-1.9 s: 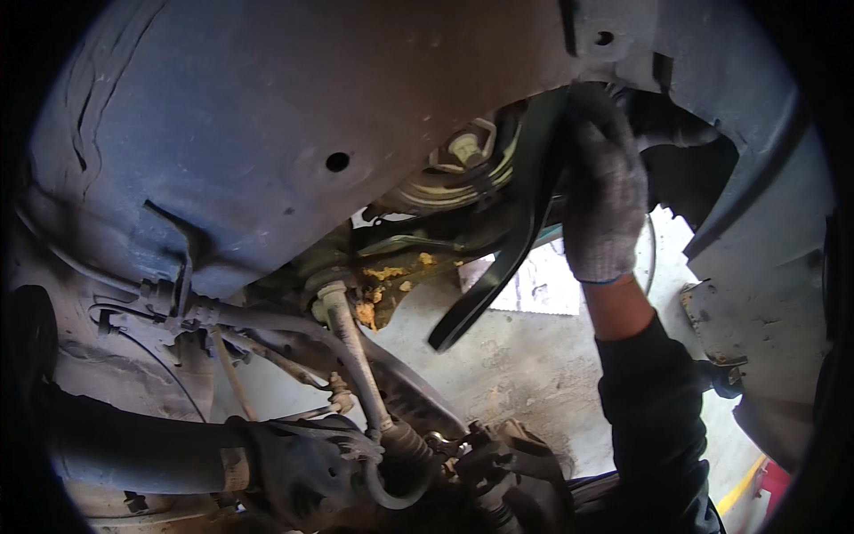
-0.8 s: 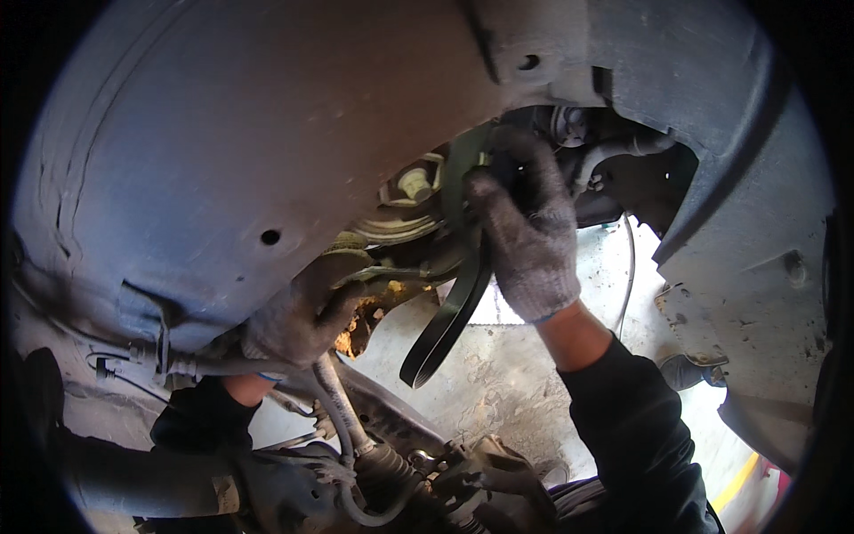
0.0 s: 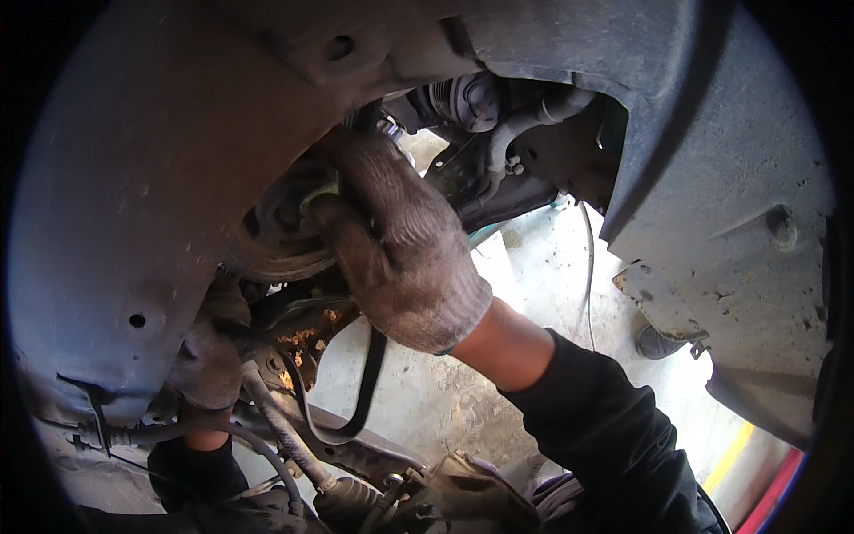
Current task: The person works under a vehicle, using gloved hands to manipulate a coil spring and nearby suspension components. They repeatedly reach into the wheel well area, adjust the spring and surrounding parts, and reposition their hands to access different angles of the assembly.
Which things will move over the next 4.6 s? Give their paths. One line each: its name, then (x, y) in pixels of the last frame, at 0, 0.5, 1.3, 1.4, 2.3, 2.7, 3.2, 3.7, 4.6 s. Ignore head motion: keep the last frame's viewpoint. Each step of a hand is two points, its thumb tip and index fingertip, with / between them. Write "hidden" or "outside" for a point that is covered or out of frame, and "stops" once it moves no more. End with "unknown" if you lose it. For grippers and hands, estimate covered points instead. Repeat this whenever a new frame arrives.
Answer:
black ribbed serpentine belt: (370, 374) (394, 339) (419, 265) (411, 273) (377, 289) (359, 296) (363, 349) (383, 344) (358, 345)
left hand: (204, 303)/(181, 272) (182, 319)/(167, 290) (184, 317)/(172, 284) (190, 312)/(176, 281) (185, 318)/(175, 283) (193, 305)/(180, 267) (184, 300)/(167, 274) (179, 294)/(171, 271) (195, 305)/(176, 282)
right hand: (340, 204)/(320, 141) (383, 181)/(410, 88) (429, 103)/(416, 54) (452, 109)/(427, 68) (365, 134)/(355, 104) (338, 156)/(331, 143) (292, 197)/(293, 168) (344, 175)/(315, 143) (349, 156)/(359, 96)

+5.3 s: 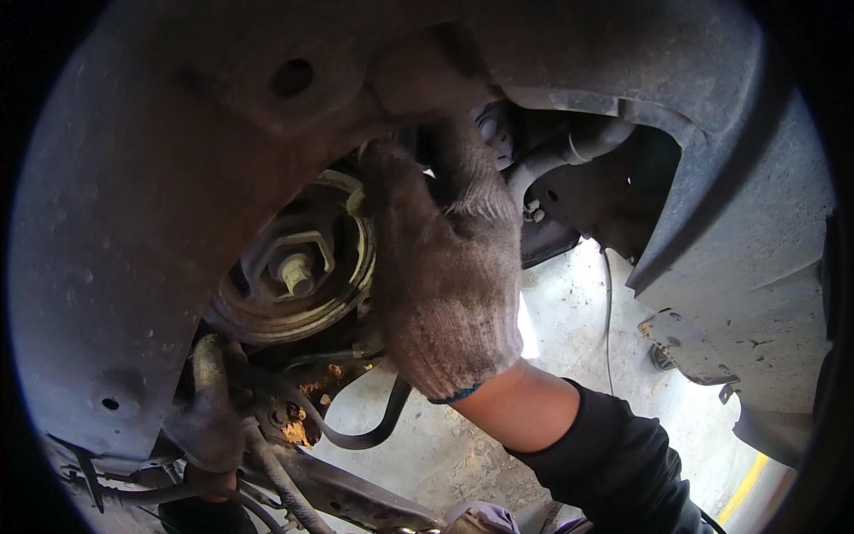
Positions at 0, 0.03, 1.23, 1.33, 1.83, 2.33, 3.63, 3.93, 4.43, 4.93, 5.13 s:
black ribbed serpentine belt: (394, 407) (394, 407) (382, 347) (391, 345) (376, 351) (409, 355) (350, 350) (338, 351) (327, 396) (328, 405) (318, 420)
left hand: (209, 343)/(203, 331) (211, 344)/(204, 333) (228, 348)/(183, 309) (226, 347)/(183, 309) (233, 345)/(193, 306) (229, 341)/(181, 302) (222, 342)/(172, 305) (225, 339)/(179, 303) (220, 337)/(177, 302) (221, 336)/(172, 302) (226, 336)/(177, 296)
right hand: (392, 156)/(396, 103) (386, 161)/(391, 105) (419, 150)/(423, 117) (425, 150)/(429, 109) (419, 140)/(416, 113) (456, 138)/(448, 107) (404, 155)/(378, 111) (381, 149)/(361, 120) (284, 209)/(320, 135) (273, 250)/(304, 153) (272, 257)/(294, 163)

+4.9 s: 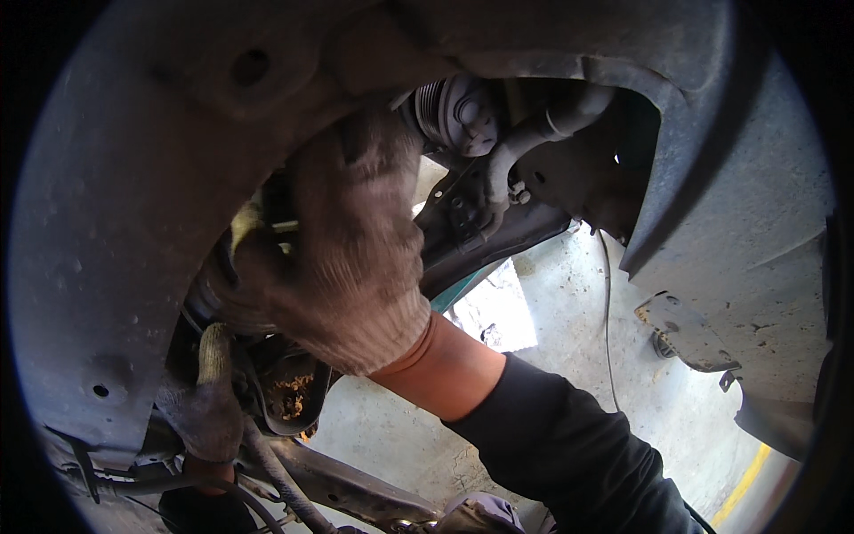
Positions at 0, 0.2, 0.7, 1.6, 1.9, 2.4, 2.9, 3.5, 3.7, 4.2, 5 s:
black ribbed serpentine belt: (318, 394) (308, 409) (373, 386) (382, 369) (379, 357) (379, 355) (383, 350) (368, 359) (369, 372) (379, 364) (366, 388)
left hand: (214, 328)/(167, 297) (218, 328)/(171, 291) (208, 331)/(168, 298) (196, 331)/(168, 303) (191, 332)/(173, 309) (198, 331)/(176, 310) (235, 342)/(207, 316) (227, 346)/(200, 312) (212, 343)/(189, 315) (202, 379)/(191, 342) (202, 356)/(173, 330)
right hand: (257, 239)/(284, 142) (257, 246)/(275, 153) (335, 220)/(288, 184) (367, 196)/(311, 147) (380, 205)/(318, 158) (401, 210)/(364, 163) (413, 188)/(428, 188) (404, 179)/(413, 157) (334, 183)/(384, 151) (346, 157)/(365, 161) (266, 166)/(341, 167)

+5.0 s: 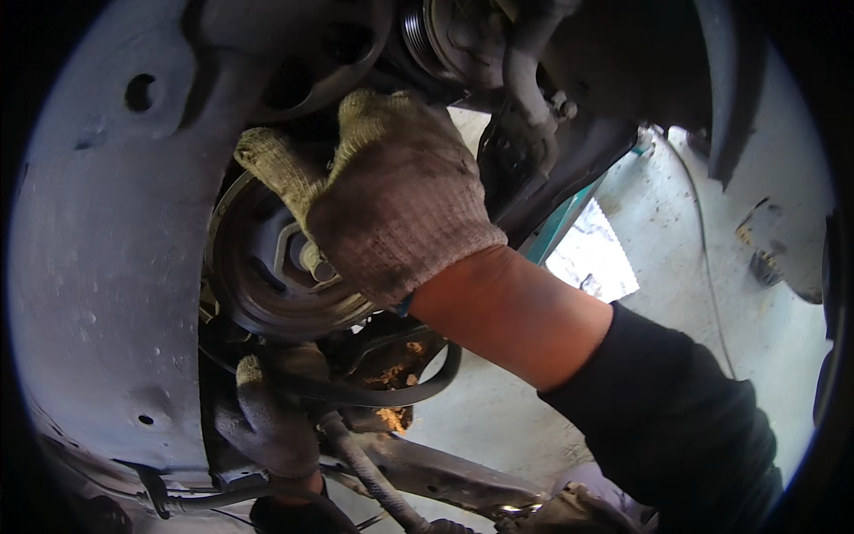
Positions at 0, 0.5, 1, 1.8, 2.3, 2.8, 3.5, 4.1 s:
black ribbed serpentine belt: (446, 374) (453, 372) (455, 371) (444, 380) (438, 374) (420, 364) (421, 370) (425, 351)
left hand: (277, 369)/(244, 351) (266, 370)/(242, 357) (261, 373)/(236, 357) (240, 359)/(231, 352) (243, 359)/(239, 349) (244, 351)/(260, 337) (233, 357)/(241, 342) (246, 355)/(252, 341)
right hand: (268, 171)/(359, 145) (266, 183)/(360, 148) (349, 163)/(347, 124) (421, 166)/(419, 147) (289, 179)/(291, 171) (304, 164)/(297, 155) (315, 134)/(318, 133) (319, 140)/(320, 114)

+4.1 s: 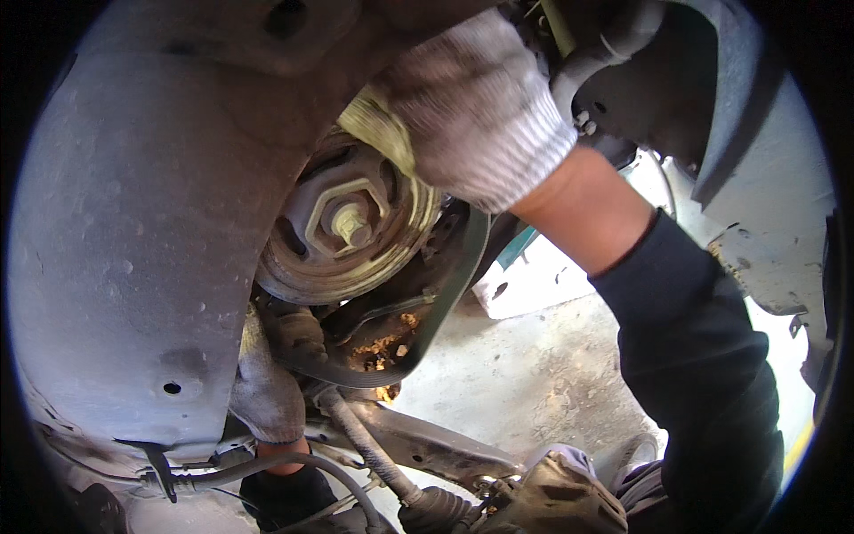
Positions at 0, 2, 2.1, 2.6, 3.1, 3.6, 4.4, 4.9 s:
black ribbed serpentine belt: (434, 320) (463, 279) (457, 288) (274, 300) (431, 314) hidden hidden hidden
left hand: (244, 321)/(247, 307) outside (339, 529)/(320, 513) (493, 134)/(466, 43) (491, 91)/(489, 54) (524, 82)/(512, 68) (519, 69)/(515, 71) (525, 61)/(521, 40)
right hand: (372, 113)/(370, 89) (509, 172)/(518, 183) (494, 206)/(519, 176) (483, 163)/(444, 155) (469, 189)/(454, 169) (501, 131)/(449, 115) (450, 201)/(447, 145) (476, 171)/(482, 131)

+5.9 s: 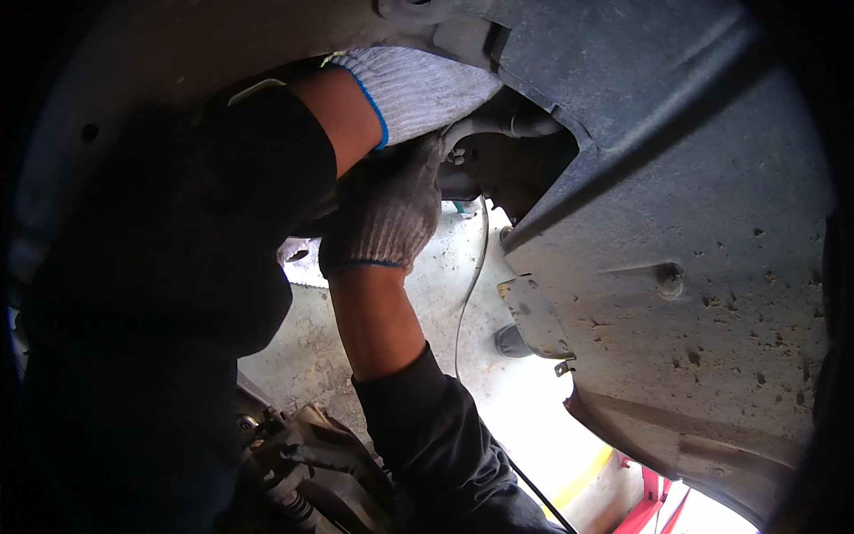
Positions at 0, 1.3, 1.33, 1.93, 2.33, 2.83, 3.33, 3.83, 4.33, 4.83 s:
black ribbed serpentine belt: hidden (171, 123) (179, 124) (170, 128) (197, 121) (207, 140) (212, 152) (217, 163) (222, 174) (212, 181)
left hand: (475, 91)/(477, 77) (452, 92)/(449, 79) (452, 92)/(449, 79) (439, 86)/(438, 71) (427, 99)/(431, 85) (463, 116)/(462, 106) (473, 115)/(470, 109) (470, 112)/(474, 102) (441, 122)/(435, 114) (447, 121)/(441, 104)
right hand: (402, 140)/(403, 142) (363, 143)/(408, 114) (357, 144)/(404, 114) (417, 96)/(386, 62) (424, 91)/(401, 52) (401, 127)/(380, 105) (402, 130)/(395, 103) (350, 155)/(363, 112) (383, 131)/(380, 112) (404, 126)/(393, 109)

